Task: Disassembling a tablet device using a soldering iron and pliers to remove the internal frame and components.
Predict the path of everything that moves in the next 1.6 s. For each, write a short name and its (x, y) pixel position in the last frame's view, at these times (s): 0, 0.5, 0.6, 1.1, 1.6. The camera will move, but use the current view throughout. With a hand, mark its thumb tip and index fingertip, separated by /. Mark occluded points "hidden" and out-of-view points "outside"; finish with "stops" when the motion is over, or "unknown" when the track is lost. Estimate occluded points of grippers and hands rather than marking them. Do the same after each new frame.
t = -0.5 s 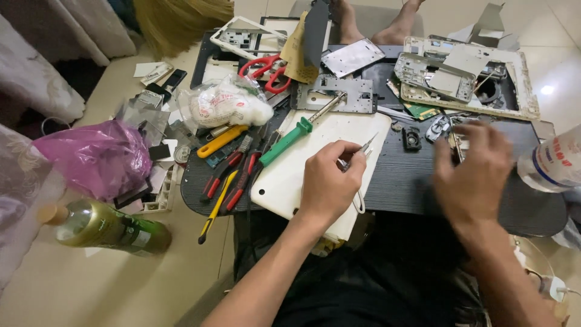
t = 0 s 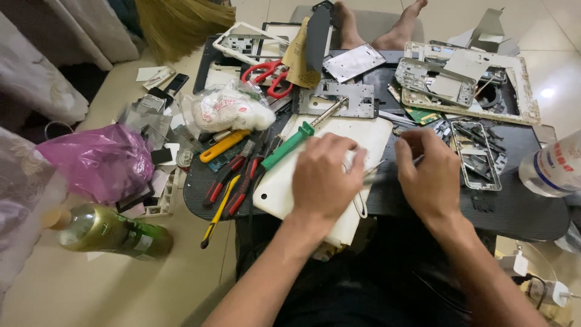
green-handled soldering iron: (306, 130) (308, 127) (305, 125) (324, 145) (319, 151)
gray metal internal frame plate: (340, 99) (342, 97) (347, 90) (369, 107) (364, 109)
slim silver screwdriver: (379, 173) (372, 200) stops
left hand: (360, 151)/(353, 148) (297, 147)/(289, 137) (295, 148)/(289, 138) (319, 160)/(313, 160) (316, 163)/(308, 168)
right hand: (398, 143)/(402, 140) (357, 115)/(380, 102) (374, 112)/(388, 106) (392, 136)/(403, 140) (394, 138)/(392, 130)

